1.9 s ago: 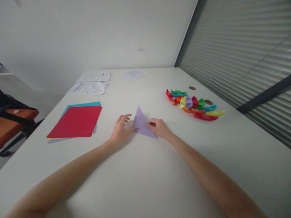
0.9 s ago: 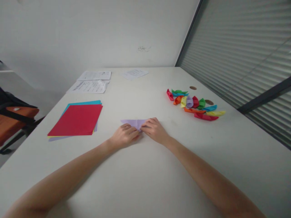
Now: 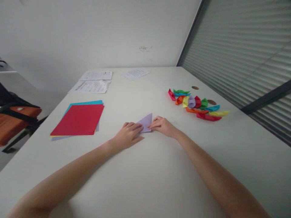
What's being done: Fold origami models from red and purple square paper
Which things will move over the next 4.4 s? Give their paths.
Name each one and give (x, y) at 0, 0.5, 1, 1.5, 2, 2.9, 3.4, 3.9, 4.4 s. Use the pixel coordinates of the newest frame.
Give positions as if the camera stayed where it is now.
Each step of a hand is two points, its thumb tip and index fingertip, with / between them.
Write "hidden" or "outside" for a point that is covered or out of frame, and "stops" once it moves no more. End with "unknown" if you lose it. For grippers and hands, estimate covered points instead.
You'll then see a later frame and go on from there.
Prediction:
left hand: (143, 138)/(144, 129) (138, 131)/(142, 128) (138, 131)/(142, 129) (141, 138)/(143, 130) (148, 150)/(147, 137) (148, 155)/(147, 137) (148, 153)/(147, 141) (148, 150)/(144, 142) (147, 149)/(145, 142)
right hand: (149, 129)/(147, 129) (146, 133)/(143, 131) (144, 133)/(140, 130) (146, 129)/(142, 129) (147, 126)/(148, 130) (147, 125)/(146, 126) (146, 125)/(147, 126) stops

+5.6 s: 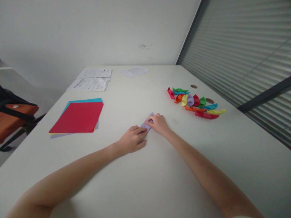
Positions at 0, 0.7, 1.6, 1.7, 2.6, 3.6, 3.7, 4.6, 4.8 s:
left hand: (145, 140)/(149, 134) (146, 141)/(149, 135) (150, 146)/(148, 135) stops
right hand: (144, 121)/(147, 123) (145, 122)/(148, 123) (146, 122)/(150, 120) (146, 124)/(150, 121) (146, 123)/(150, 122) (153, 117)/(157, 117) (150, 118)/(155, 120) (144, 123)/(149, 131) (146, 120)/(151, 128)

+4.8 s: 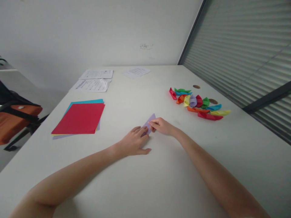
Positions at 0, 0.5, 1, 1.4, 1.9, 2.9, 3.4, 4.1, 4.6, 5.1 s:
purple origami paper: (149, 124) (150, 122) (147, 126) (143, 127) (138, 118) (138, 121) (139, 119) (145, 116) (136, 123) (141, 123)
left hand: (150, 151)/(148, 138) (150, 151)/(149, 138) (147, 139)/(145, 136) (141, 128)/(143, 128) (141, 119)/(139, 116) (136, 113)/(134, 115) (132, 111)/(126, 116) (142, 126)/(141, 122) (141, 127)/(134, 108) (139, 129)/(140, 113)
right hand: (148, 123)/(153, 131) (145, 123)/(152, 132) (150, 129)/(149, 126) (147, 128)/(145, 125) (143, 125)/(144, 129) (143, 129)/(146, 133) (149, 120)/(149, 121) (151, 120)/(150, 115) (141, 137)/(138, 125) (147, 125)/(148, 123)

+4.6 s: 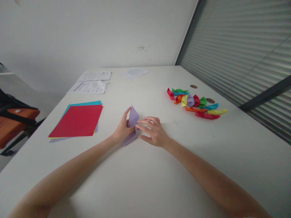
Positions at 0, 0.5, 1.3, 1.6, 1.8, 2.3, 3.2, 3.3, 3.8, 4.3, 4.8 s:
purple origami paper: (133, 124) (138, 124) (137, 117) (138, 122) (141, 123) (141, 124) (142, 125) (141, 125) (141, 127) (141, 127) (137, 124)
left hand: (138, 128)/(131, 109) (136, 130)/(137, 113) (137, 122)/(136, 116) (137, 125)/(137, 116) (140, 124)/(139, 116) (143, 124)/(142, 117) (140, 123)/(139, 115) (139, 124)/(139, 116) (140, 128)/(138, 121) (141, 128)/(138, 125) (138, 123)/(135, 120)
right hand: (138, 138)/(135, 126) (144, 126)/(145, 124) (149, 120)/(149, 121) (145, 121)/(146, 122) (141, 125)/(143, 124) (141, 127)/(146, 128) (144, 125)/(145, 126) (144, 125)/(144, 126) (146, 126)/(144, 123) (142, 128)/(144, 126) (144, 128)/(142, 124)

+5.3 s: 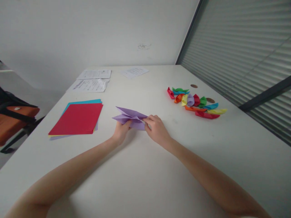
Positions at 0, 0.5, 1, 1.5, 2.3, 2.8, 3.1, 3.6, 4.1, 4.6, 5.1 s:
purple origami paper: (135, 119) (135, 118) (137, 122) (139, 124) (139, 126) (138, 127) (139, 127) (138, 124) (138, 124) (138, 123) (139, 130)
left hand: (134, 119)/(132, 115) (133, 117)/(133, 116) (137, 123)/(134, 118) (141, 131)/(141, 120) (137, 135)/(139, 120) (135, 134)/(138, 116) (136, 133)/(140, 117) (135, 130)/(136, 120) (135, 131)/(136, 130) (135, 132)/(135, 132) (134, 130)/(138, 130)
right hand: (145, 124)/(141, 122) (140, 124)/(138, 123) (143, 125)/(140, 126) (142, 131)/(140, 123) (142, 130)/(139, 126) (140, 133)/(137, 131) (141, 130)/(142, 129) (141, 128)/(142, 128) (143, 130)/(142, 131) (143, 130)/(143, 132) (144, 129)/(140, 121)

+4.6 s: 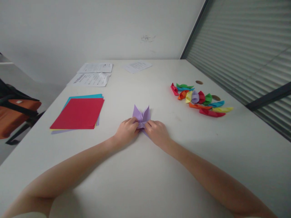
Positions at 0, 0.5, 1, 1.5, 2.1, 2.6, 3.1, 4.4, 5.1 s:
purple origami paper: (141, 120) (142, 127) (141, 119) (148, 135) (144, 122) (147, 126) (146, 130) stops
left hand: (138, 128)/(138, 129) (136, 126)/(141, 127) (134, 119)/(136, 116) (142, 126)/(143, 128) (148, 121)/(146, 113) (148, 132)/(147, 114) (145, 133)/(151, 123) (144, 135)/(151, 124) (150, 130)/(150, 125)
right hand: (146, 127)/(146, 129) (147, 126)/(143, 117) (149, 121)/(147, 119) (145, 130)/(142, 120) (150, 120)/(147, 107) (148, 125)/(151, 123) (147, 128)/(150, 127) (147, 126)/(150, 124) (146, 126)/(150, 127)

